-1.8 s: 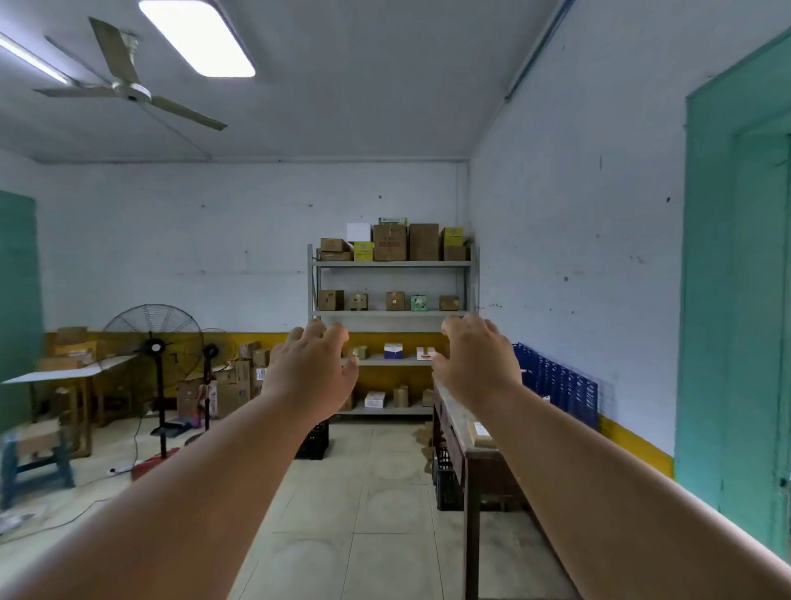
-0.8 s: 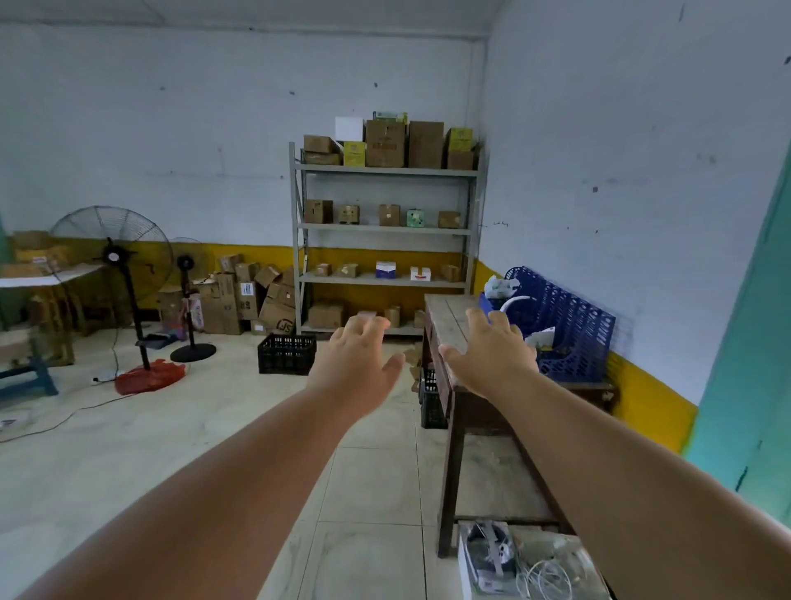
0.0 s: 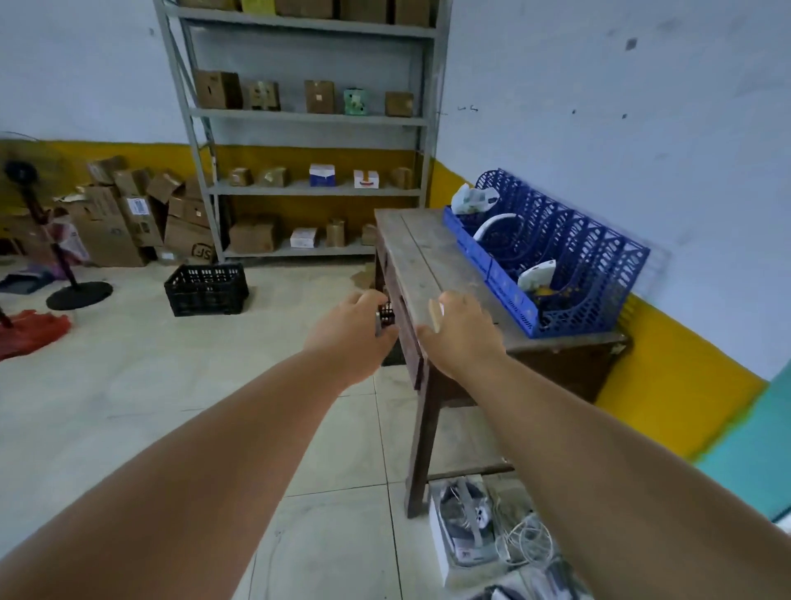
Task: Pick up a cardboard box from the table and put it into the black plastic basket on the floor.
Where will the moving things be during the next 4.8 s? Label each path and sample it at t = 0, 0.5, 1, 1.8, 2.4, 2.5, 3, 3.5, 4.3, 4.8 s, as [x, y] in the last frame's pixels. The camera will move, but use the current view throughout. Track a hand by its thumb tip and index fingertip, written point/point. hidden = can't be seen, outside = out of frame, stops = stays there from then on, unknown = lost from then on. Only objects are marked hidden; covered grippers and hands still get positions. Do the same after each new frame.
flat cardboard box with white label and one red sticker: [436, 315] [436, 315] [455, 319] [340, 301] [202, 281] [199, 279] [177, 236] [144, 226] [152, 200] [160, 193]
left hand: [399, 321]/[388, 290] [428, 284]/[418, 276] [446, 305]/[437, 306] [315, 269]/[320, 286] [171, 251]/[177, 269] [171, 251]/[176, 268] [155, 210]/[157, 222] [124, 203]/[126, 214] [136, 182]/[137, 193] [147, 174]/[150, 187]
right hand: [412, 324]/[435, 302] [432, 288]/[447, 281] [457, 306]/[475, 298] [346, 266]/[357, 279] [201, 244]/[214, 259] [197, 242]/[209, 257] [175, 205]/[183, 219] [143, 200]/[150, 212] [152, 179]/[158, 190] [163, 176]/[169, 186]

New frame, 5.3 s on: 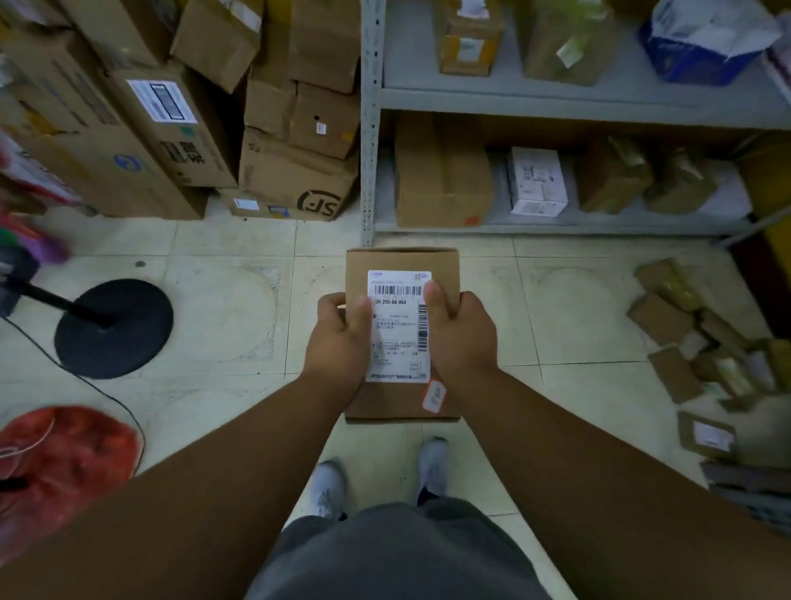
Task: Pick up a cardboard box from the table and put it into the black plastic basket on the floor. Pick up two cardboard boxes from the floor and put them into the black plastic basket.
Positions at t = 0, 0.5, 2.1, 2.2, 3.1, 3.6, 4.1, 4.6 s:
flat cardboard box with white label and one red sticker: [402, 334] [376, 331] [352, 366] [352, 365] hidden hidden hidden hidden
left hand: [362, 294]/[357, 297] [359, 330]/[341, 323] unknown
right hand: [433, 279]/[441, 310] [396, 328]/[402, 329] [370, 379]/[371, 384] [371, 371]/[372, 375] [432, 289]/[447, 266] [772, 373]/outside outside outside

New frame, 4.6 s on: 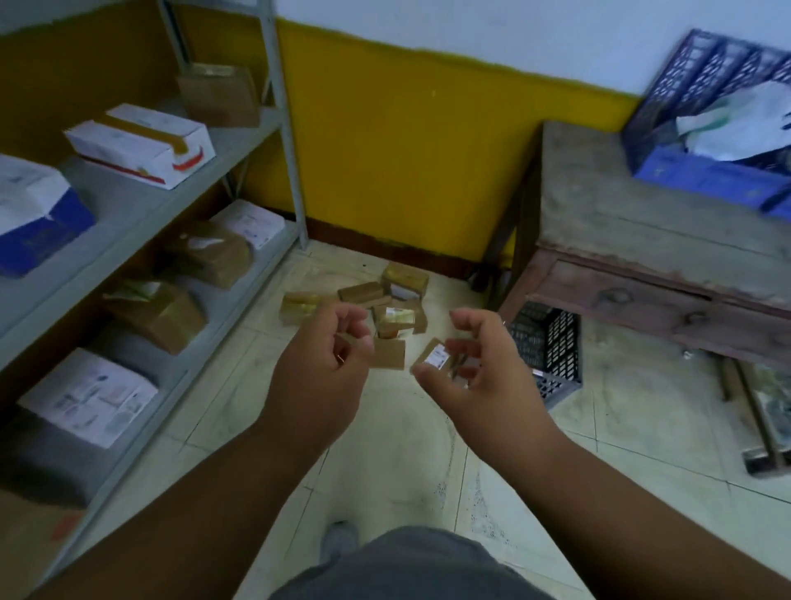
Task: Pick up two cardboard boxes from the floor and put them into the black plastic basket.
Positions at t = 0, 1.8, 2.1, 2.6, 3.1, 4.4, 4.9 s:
flat cardboard box with white label and two red stickers: [387, 354] [387, 354] [381, 349] [370, 314] [341, 217] [295, 402] outside
left hand: [367, 336]/[371, 321] [366, 351]/[359, 349] [368, 348]/[360, 351] unknown
right hand: [413, 364]/[447, 310] [383, 356]/[393, 354] [387, 347]/[403, 339] [374, 319]/[389, 309] [350, 220]/[350, 211] [290, 352]/[298, 365] outside

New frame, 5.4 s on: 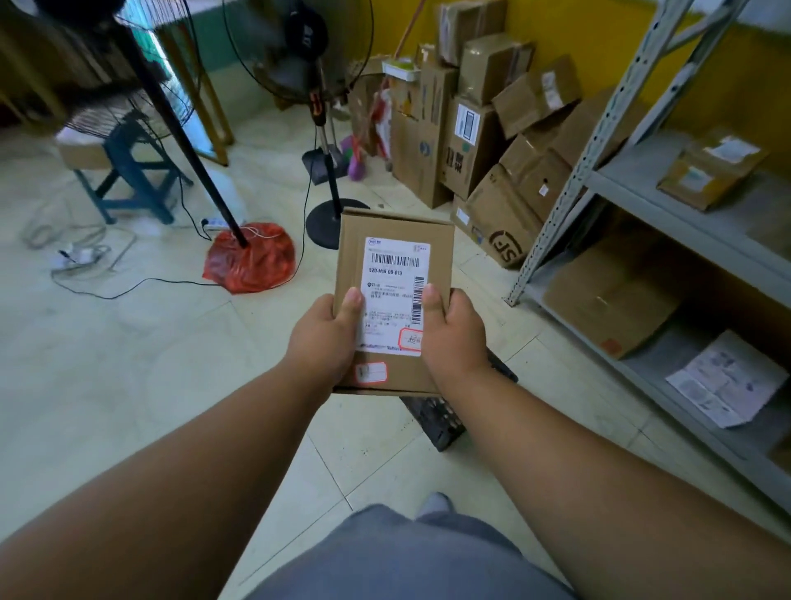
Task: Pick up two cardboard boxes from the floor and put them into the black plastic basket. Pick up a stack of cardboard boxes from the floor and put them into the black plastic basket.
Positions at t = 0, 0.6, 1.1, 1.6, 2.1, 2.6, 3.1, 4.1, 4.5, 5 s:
flat cardboard box with white label and two red stickers: [393, 303] [464, 223] [460, 268] [440, 359] [432, 380] [432, 382] [428, 387] [428, 387] [428, 387] hidden
left hand: [353, 286]/[360, 306] [444, 224]/[444, 178] [442, 261]/[451, 233] [425, 348]/[429, 345] [421, 377]/[417, 377] [409, 376]/[420, 365] [418, 347]/[428, 343] [477, 240]/[504, 236] [584, 361]/[631, 352] outside
right hand: [429, 285]/[429, 309] [494, 214]/[493, 230] [472, 271]/[492, 275] [442, 357]/[447, 365] [435, 376]/[439, 386] [431, 379]/[433, 384] [440, 354]/[446, 354] [499, 269]/[526, 274] [605, 402]/[669, 435] outside

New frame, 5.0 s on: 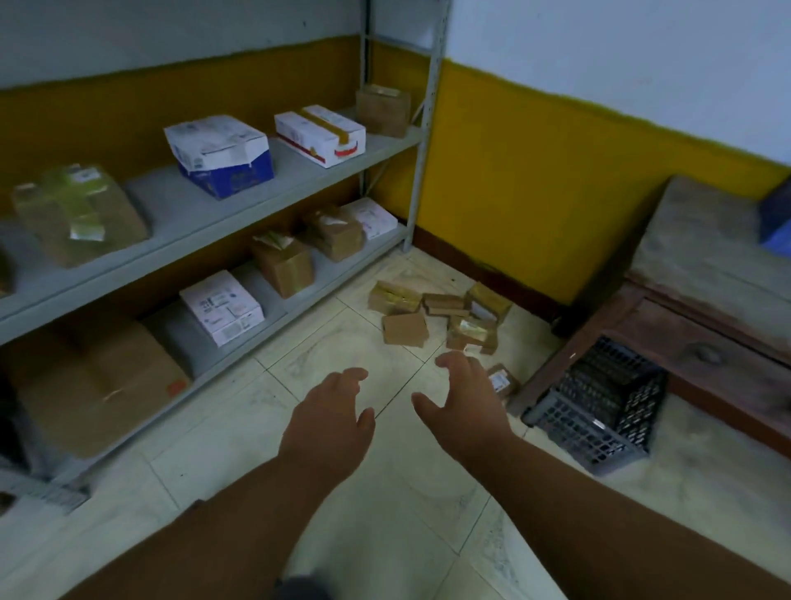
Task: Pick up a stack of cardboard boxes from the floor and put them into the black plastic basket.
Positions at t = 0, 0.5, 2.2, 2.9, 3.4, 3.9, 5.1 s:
long cardboard box with yellow tape: [394, 298] [394, 298] [394, 298] [389, 292] [402, 228] [412, 160] [222, 319]
left hand: [371, 404]/[365, 364] [375, 253]/[374, 233] [401, 257]/[398, 262] [391, 284]/[393, 292] [404, 220]/[392, 228] [408, 149]/[400, 153] [226, 307]/[207, 317]
right hand: [412, 389]/[434, 353] [411, 241]/[430, 223] [398, 262]/[408, 261] [396, 285]/[407, 286] [410, 221]/[417, 226] [430, 147]/[427, 150] [235, 277]/[233, 268]

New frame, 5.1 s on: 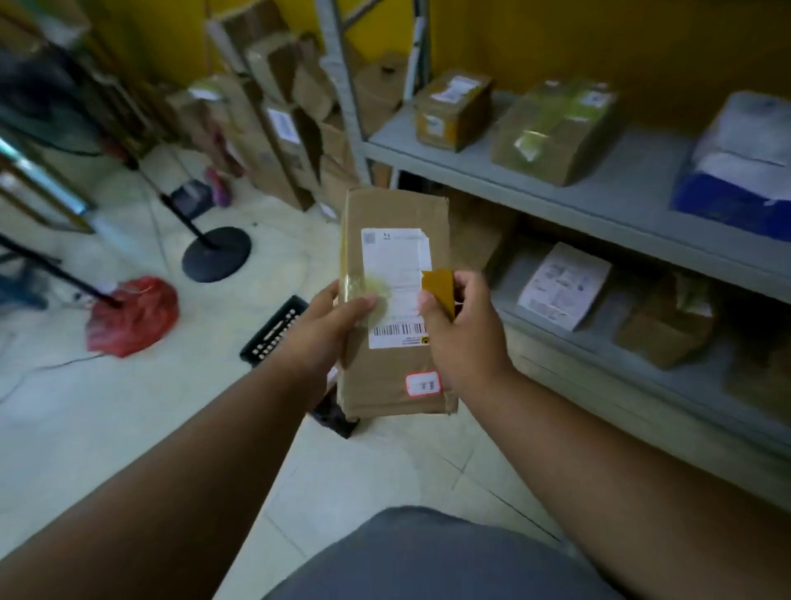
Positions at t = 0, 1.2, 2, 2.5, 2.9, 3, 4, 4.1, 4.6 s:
long cardboard box with yellow tape: [395, 302] [241, 210] [290, 311] [320, 359] [330, 367] [331, 367] [346, 376] stops
left hand: [373, 301]/[375, 289] [218, 215]/[228, 214] [277, 311]/[291, 296] [309, 358]/[319, 354] [324, 357]/[333, 351] [327, 357]/[334, 351] [334, 387]/[344, 382] [335, 386]/[344, 384] [324, 390]/[344, 376]
right hand: [424, 290]/[440, 282] [259, 196]/[269, 194] [286, 319]/[309, 308] [320, 363]/[335, 356] [335, 362]/[350, 360] [338, 361]/[351, 359] [334, 393]/[350, 380] [335, 393]/[350, 382] [334, 394]/[343, 384]

